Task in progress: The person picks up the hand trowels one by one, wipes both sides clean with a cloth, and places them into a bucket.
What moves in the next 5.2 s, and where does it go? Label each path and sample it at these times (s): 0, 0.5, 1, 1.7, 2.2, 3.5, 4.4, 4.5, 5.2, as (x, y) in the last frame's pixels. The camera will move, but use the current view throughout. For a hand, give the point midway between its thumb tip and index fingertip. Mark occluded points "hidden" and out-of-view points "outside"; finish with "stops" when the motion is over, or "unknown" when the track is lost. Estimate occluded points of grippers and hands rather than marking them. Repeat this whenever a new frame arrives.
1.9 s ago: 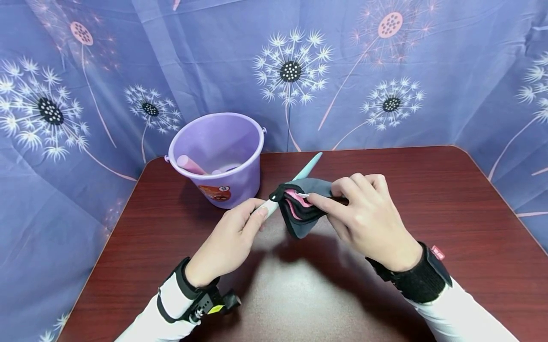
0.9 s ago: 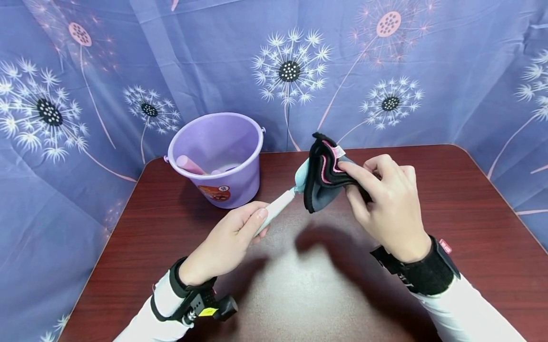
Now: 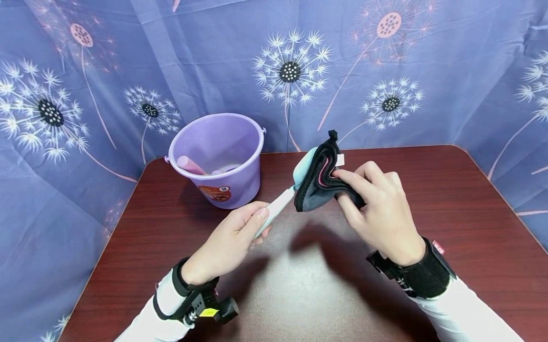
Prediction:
folded gray and pink cloth: (322, 179) (310, 192) (310, 197) (320, 189) (328, 178) (304, 203) (324, 186) (327, 183) (334, 175)
right hand: (343, 181) (333, 191) (329, 192) (338, 183) (350, 176) (324, 199) (344, 182) (347, 180) (356, 176)

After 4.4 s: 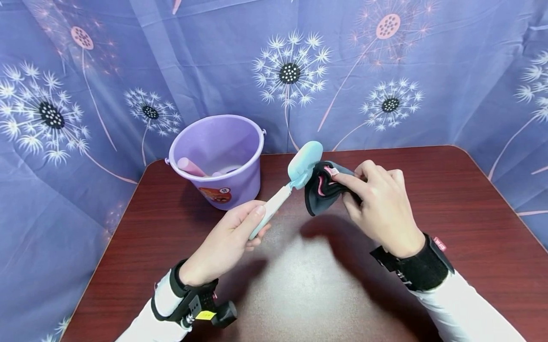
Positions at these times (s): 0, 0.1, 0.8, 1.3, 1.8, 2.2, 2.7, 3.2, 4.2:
folded gray and pink cloth: (325, 187) (327, 184) (334, 176) (330, 182) (315, 195) (309, 200) (312, 197) (321, 189) (335, 173)
right hand: (344, 183) (347, 181) (356, 176) (350, 180) (334, 192) (329, 195) (330, 191) (343, 181) (355, 173)

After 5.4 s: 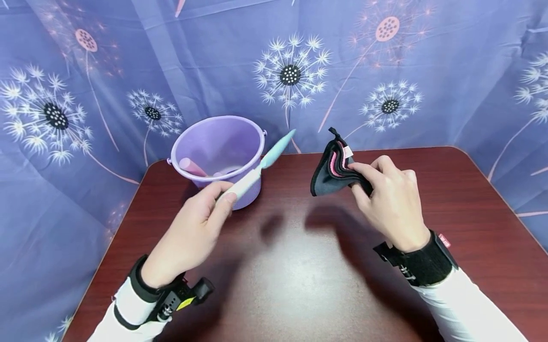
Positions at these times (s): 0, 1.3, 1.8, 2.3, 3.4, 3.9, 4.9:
light blue hand trowel with white handle: (259, 169) (211, 154) (219, 160) (220, 169) stops
folded gray and pink cloth: (335, 169) (334, 168) (334, 168) (334, 168) (332, 169) (328, 169) (313, 174)
left hand: (241, 196) (205, 154) (209, 159) (213, 164) (211, 165) (215, 154) (256, 214)
right hand: (358, 172) (357, 173) (358, 174) (358, 174) (356, 175) (350, 172) (329, 177)

